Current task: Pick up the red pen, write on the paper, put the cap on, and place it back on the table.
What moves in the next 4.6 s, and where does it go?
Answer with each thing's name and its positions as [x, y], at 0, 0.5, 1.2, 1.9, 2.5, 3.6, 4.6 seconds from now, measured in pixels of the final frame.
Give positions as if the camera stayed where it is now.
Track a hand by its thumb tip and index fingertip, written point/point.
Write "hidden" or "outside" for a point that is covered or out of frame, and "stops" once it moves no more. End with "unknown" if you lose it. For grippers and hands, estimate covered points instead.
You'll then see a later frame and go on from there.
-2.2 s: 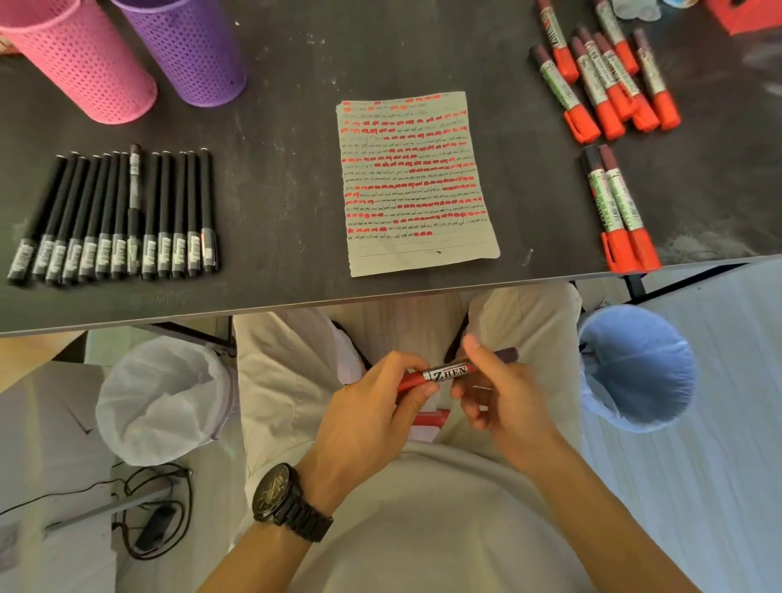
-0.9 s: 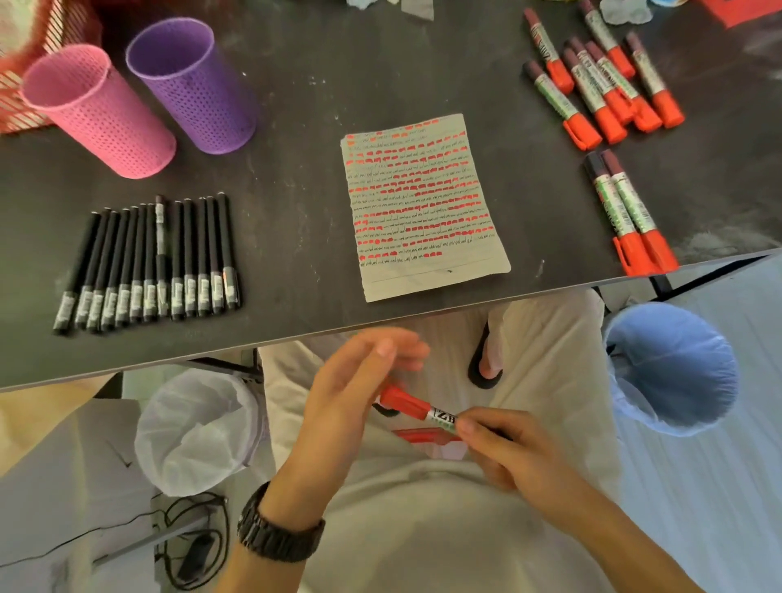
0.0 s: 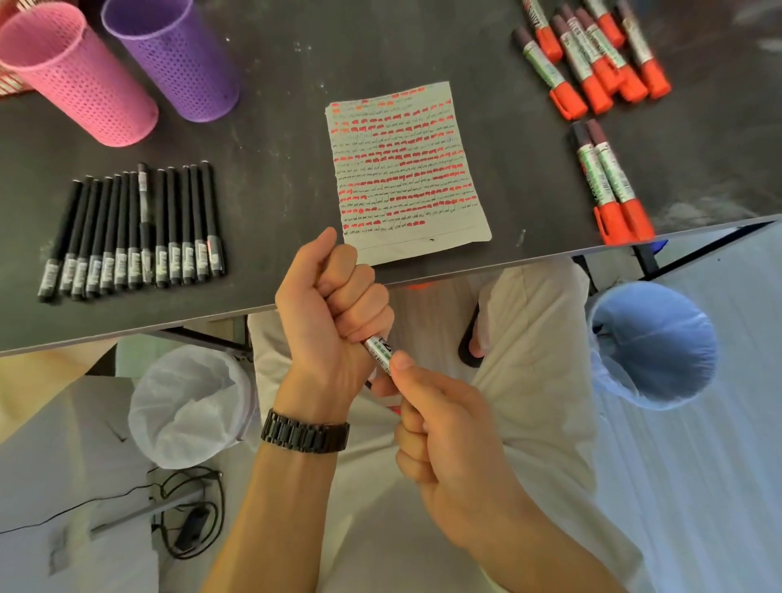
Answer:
red marker: [384, 357] [383, 351] [511, 217] [715, 81] [650, 157] [632, 174] [632, 174]
red marker: [549, 73] [549, 73] [549, 73] [549, 73] [549, 73] [549, 73] [572, 55]
red marker cap: [568, 101] [568, 101] [568, 101] [568, 101] [568, 101] [568, 101] [538, 134]
left hand: [342, 235]/[320, 297] [342, 225]/[316, 291] [414, 215]/[443, 227] [393, 197]/[403, 167] [345, 208]/[339, 183] [347, 208]/[342, 175] [349, 200]/[341, 161]
right hand: [397, 355]/[368, 393] [398, 350]/[370, 392] [509, 248]/[526, 248] [645, 143]/[694, 103] [632, 164]/[641, 157] [597, 89]/[603, 93] [560, 87]/[558, 55]

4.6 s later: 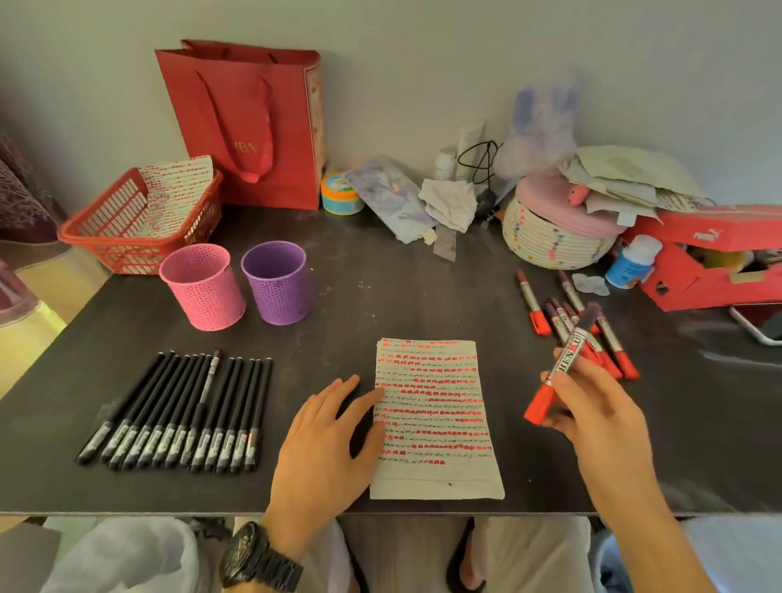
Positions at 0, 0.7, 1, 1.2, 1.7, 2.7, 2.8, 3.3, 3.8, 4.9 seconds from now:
red marker: [563, 363] [486, 592] outside outside outside [535, 439] [527, 435] [513, 441] stops
red marker cap: [540, 405] hidden hidden hidden hidden [442, 529] stops
left hand: [381, 422]/[380, 385] [443, 581]/outside outside outside outside [455, 511]/[451, 479] [452, 511]/[449, 478] [449, 496]/[448, 471] stops
right hand: [556, 379]/[554, 361] outside/[463, 585] [508, 562]/outside [518, 567]/outside [537, 568]/outside [511, 400]/[502, 422] [492, 402]/[497, 427] [478, 423]/[491, 447] stops

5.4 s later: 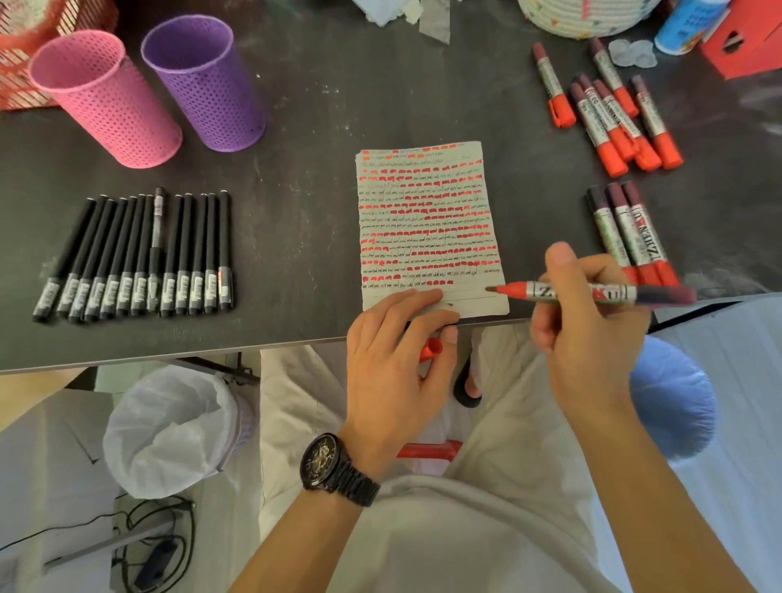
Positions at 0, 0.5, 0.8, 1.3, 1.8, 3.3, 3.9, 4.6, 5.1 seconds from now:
red marker: [589, 292] [536, 409] [516, 396] [481, 406] [470, 419] [450, 416] [436, 381] [529, 340] [729, 220]
red marker cap: [430, 348] [407, 426] [412, 412] [423, 411] [415, 420] [443, 388] [405, 353] [501, 396] [721, 281]
left hand: [446, 323]/[448, 312] [435, 419]/[413, 409] [434, 416]/[425, 404] [441, 421]/[443, 394] [437, 430]/[441, 405] [403, 249]/[391, 332] [397, 261]/[420, 317] [490, 370]/[525, 396] [365, 228]/[364, 205]
right hand: [557, 241]/[562, 289] [525, 393]/[502, 402] [505, 383]/[499, 397] [478, 397]/[475, 407] [476, 411]/[454, 412] [461, 425]/[443, 446] [451, 385]/[435, 402] [498, 365]/[501, 343] [694, 245]/[692, 222]

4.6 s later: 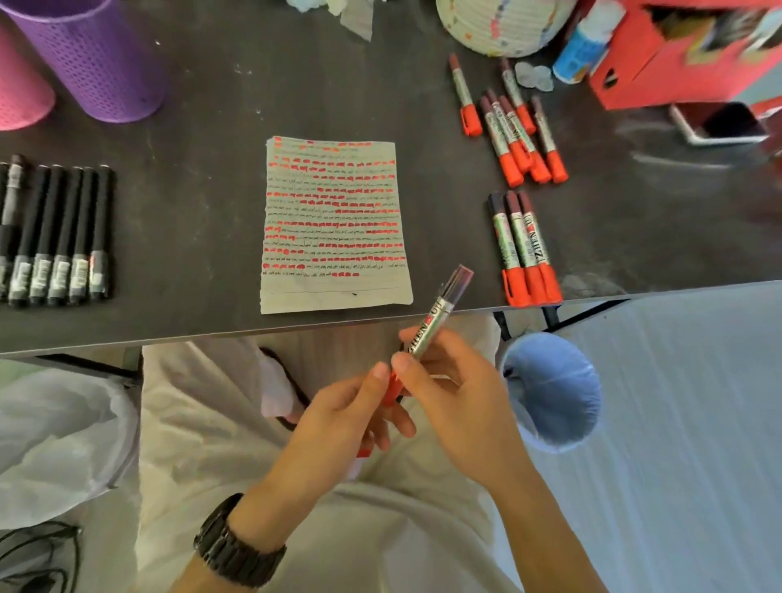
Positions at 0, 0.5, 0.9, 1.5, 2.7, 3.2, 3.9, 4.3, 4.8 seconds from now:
red marker: [426, 334] [594, 231] [555, 245] [552, 248] hidden [535, 238] stops
red marker: [464, 94] [464, 94] [464, 94] [464, 94] [470, 101] [467, 171] [402, 382] [393, 400] [399, 415]
red marker cap: [392, 388] [583, 283] [573, 279] [565, 284] hidden [566, 281] stops
red marker cap: [472, 121] [472, 121] [472, 121] [472, 121] hidden [451, 220] [362, 418] hidden hidden
left hand: [386, 363]/[419, 388] [260, 216]/[260, 192] [269, 232]/[252, 199] [273, 237]/[262, 205] [272, 230]/[265, 196] [245, 225]/[247, 201] [356, 388]/[364, 436] [357, 395]/[352, 442] [363, 397]/[352, 443]
right hand: [396, 358]/[400, 337] [568, 251]/[567, 230] [553, 253]/[557, 239] [555, 256]/[554, 249] [463, 107]/[468, 115] [451, 211]/[431, 180] [367, 390]/[363, 391] [412, 349]/[415, 383] [423, 361]/[431, 405]

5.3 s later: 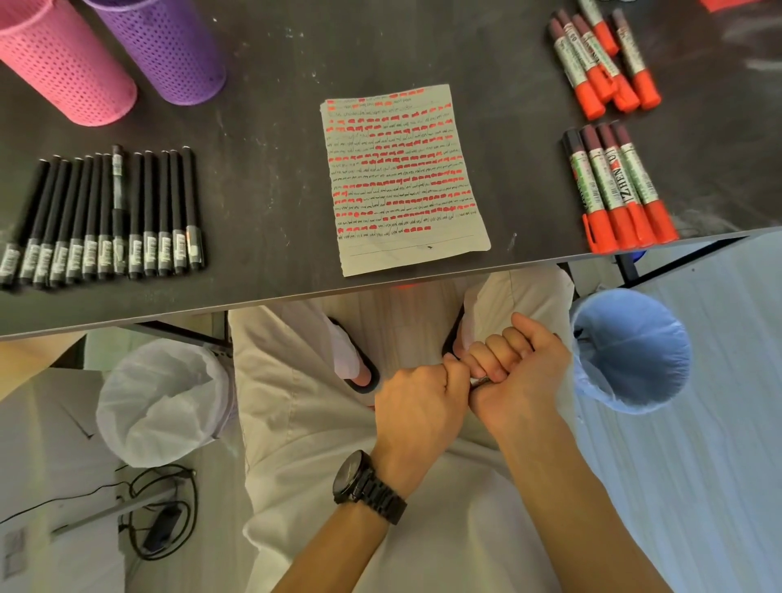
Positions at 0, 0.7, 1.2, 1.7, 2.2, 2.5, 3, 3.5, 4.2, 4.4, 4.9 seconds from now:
red marker: [486, 374] [619, 326] [584, 179] [508, 178] [499, 182] [499, 184] [500, 184] [505, 181] [528, 331] [503, 344] [469, 341]
red marker cap: hidden [402, 393] [406, 282] [440, 291] [438, 289] [436, 290] [436, 290] [436, 289] [393, 366] [389, 369] [392, 354]
left hand: [434, 344]/[439, 382] [395, 362]/[395, 419] [445, 255]/[428, 280] [458, 265]/[450, 249] [459, 263]/[449, 248] [458, 262]/[449, 247] [457, 260]/[450, 247] [459, 260]/[451, 249] [417, 352]/[405, 356] [404, 371]/[391, 370] [381, 346]/[409, 354]
right hand: [507, 318]/[525, 358] [633, 279]/[652, 332] [633, 111]/[528, 158] [463, 165]/[487, 192] [458, 169]/[472, 194] [459, 173]/[474, 197] [461, 173]/[476, 197] [466, 171]/[483, 195] [514, 299]/[492, 327] [497, 334]/[471, 340] [468, 311]/[457, 353]

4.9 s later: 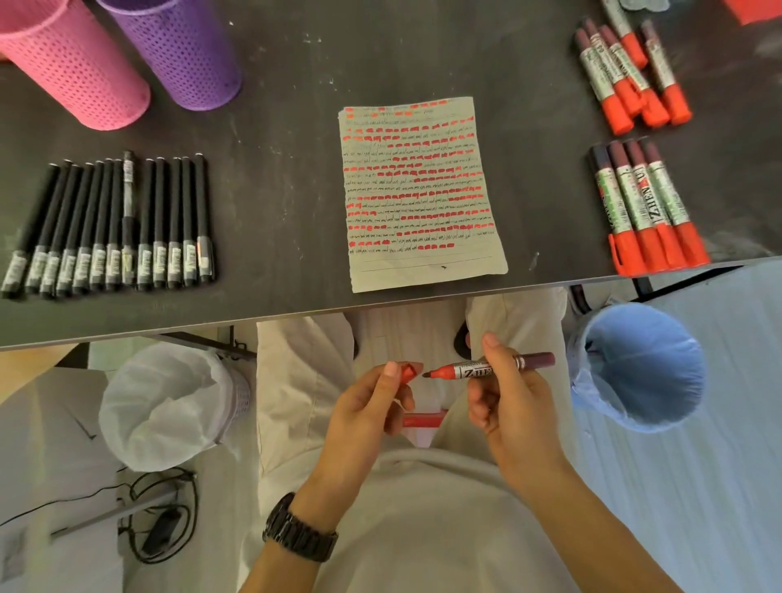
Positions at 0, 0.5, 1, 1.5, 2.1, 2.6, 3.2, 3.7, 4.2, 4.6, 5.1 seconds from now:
red marker: [489, 367] [474, 373] [468, 379] [447, 394] [388, 416] [406, 429] [406, 397] [527, 333] outside [743, 180] [699, 197]
red marker cap: [406, 374] [425, 382] [413, 383] [405, 383] [369, 394] [391, 405] [371, 368] [478, 355] [659, 258] [743, 236] [715, 241]
left hand: [394, 366]/[422, 373] [418, 371]/[442, 376] [426, 371]/[446, 374] [423, 364]/[435, 373] [340, 328]/[323, 368] [373, 341]/[354, 378] [371, 311]/[372, 329] [470, 341]/[487, 362] [526, 270]/[546, 276] [361, 154]/[348, 110] [358, 169]/[350, 119]
right hand: [486, 332]/[474, 376] [468, 341]/[468, 384] [462, 348]/[465, 389] [454, 388]/[445, 404] [397, 415]/[386, 428] [411, 427]/[405, 432] [407, 385]/[405, 396] [549, 333]/[535, 328] [700, 234]/[674, 214] [726, 205]/[727, 193] [687, 209]/[676, 189]

